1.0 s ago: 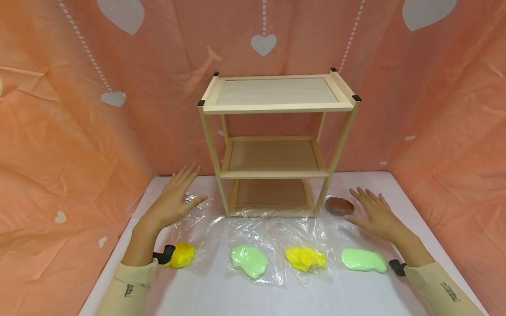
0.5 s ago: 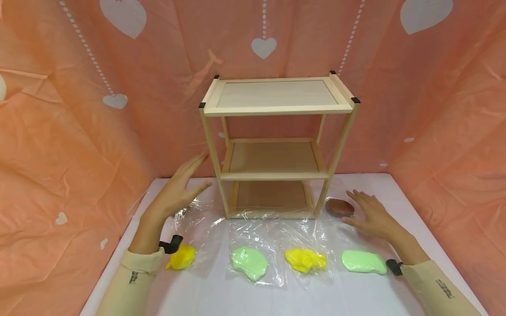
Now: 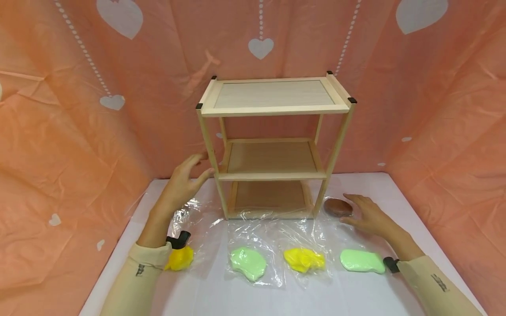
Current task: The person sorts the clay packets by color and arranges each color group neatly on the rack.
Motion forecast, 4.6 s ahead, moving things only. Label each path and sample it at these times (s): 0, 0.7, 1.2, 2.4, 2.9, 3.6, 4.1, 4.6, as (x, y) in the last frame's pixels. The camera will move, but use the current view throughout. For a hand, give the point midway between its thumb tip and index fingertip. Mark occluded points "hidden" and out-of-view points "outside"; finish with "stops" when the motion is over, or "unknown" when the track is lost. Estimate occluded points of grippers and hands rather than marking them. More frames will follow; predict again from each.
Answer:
brown clay packet: (338, 208) (338, 208) (338, 208) (361, 191) (372, 179) (385, 151) (394, 130) (399, 108)
right hand: (340, 209) (337, 211) (337, 212) (360, 196) (371, 184) (384, 155) (395, 133) (399, 111)

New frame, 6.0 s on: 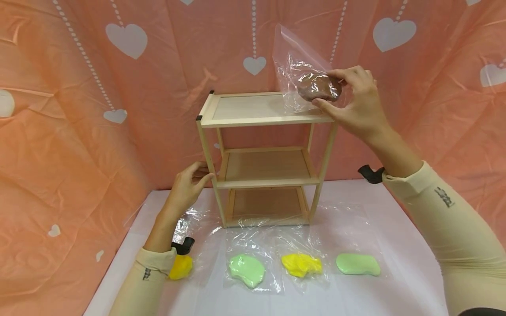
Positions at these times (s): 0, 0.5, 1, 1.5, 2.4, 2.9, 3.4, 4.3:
brown clay packet: (319, 87) (309, 94) (306, 100) stops
right hand: (318, 90) (306, 96) (304, 99) (303, 100) (314, 97) (330, 108) (338, 132) (324, 162)

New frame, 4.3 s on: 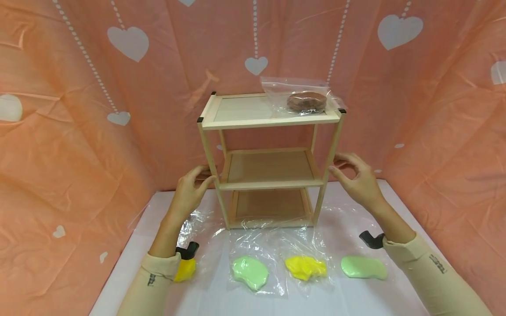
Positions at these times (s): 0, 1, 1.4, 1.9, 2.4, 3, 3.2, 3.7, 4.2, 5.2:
left hand: (213, 173) (197, 185) (180, 196) (170, 203) (171, 213) (176, 216) (172, 214) (175, 216) (169, 218) (168, 222)

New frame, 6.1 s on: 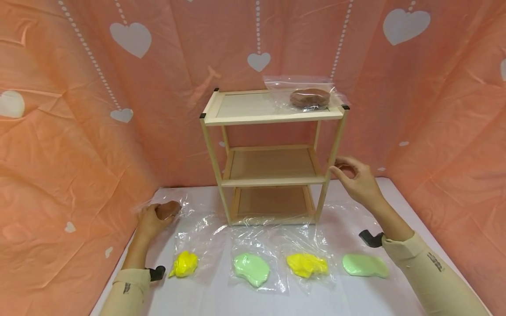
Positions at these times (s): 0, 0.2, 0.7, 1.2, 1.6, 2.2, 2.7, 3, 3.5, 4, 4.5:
brown clay packet: (168, 211) (167, 208) (168, 196) (164, 183) (154, 165) (147, 135) (155, 115) (164, 105) (203, 95) (225, 94) (236, 93)
left hand: (164, 213) (164, 209) (163, 197) (159, 183) (147, 165) (140, 136) (149, 115) (159, 107) (199, 95) (221, 95) (232, 92)

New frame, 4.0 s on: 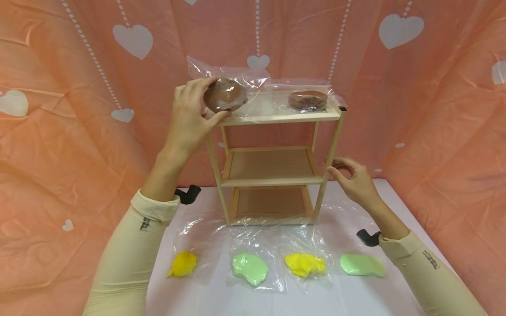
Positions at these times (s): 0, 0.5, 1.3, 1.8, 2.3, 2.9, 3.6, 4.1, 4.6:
brown clay packet: (225, 95) (236, 94) (239, 103) stops
left hand: (221, 96) (232, 92) (233, 99) (231, 96) (224, 94) (207, 111) (189, 145) (188, 181) (189, 208)

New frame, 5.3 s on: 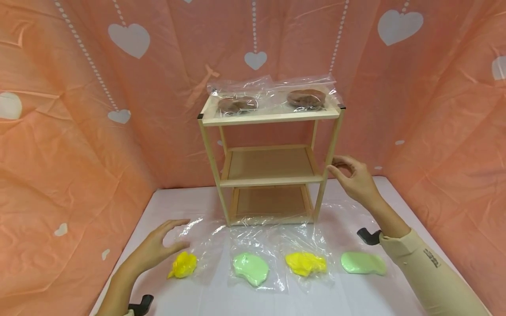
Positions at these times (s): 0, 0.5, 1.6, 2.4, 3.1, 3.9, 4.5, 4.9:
yellow clay packet: (184, 264) (184, 264) (185, 263) (187, 262) (189, 255) (207, 259) (228, 255) (239, 247)
left hand: (186, 233) (185, 251) (185, 267) (187, 264) (188, 255) (206, 261) (227, 255) (236, 247)

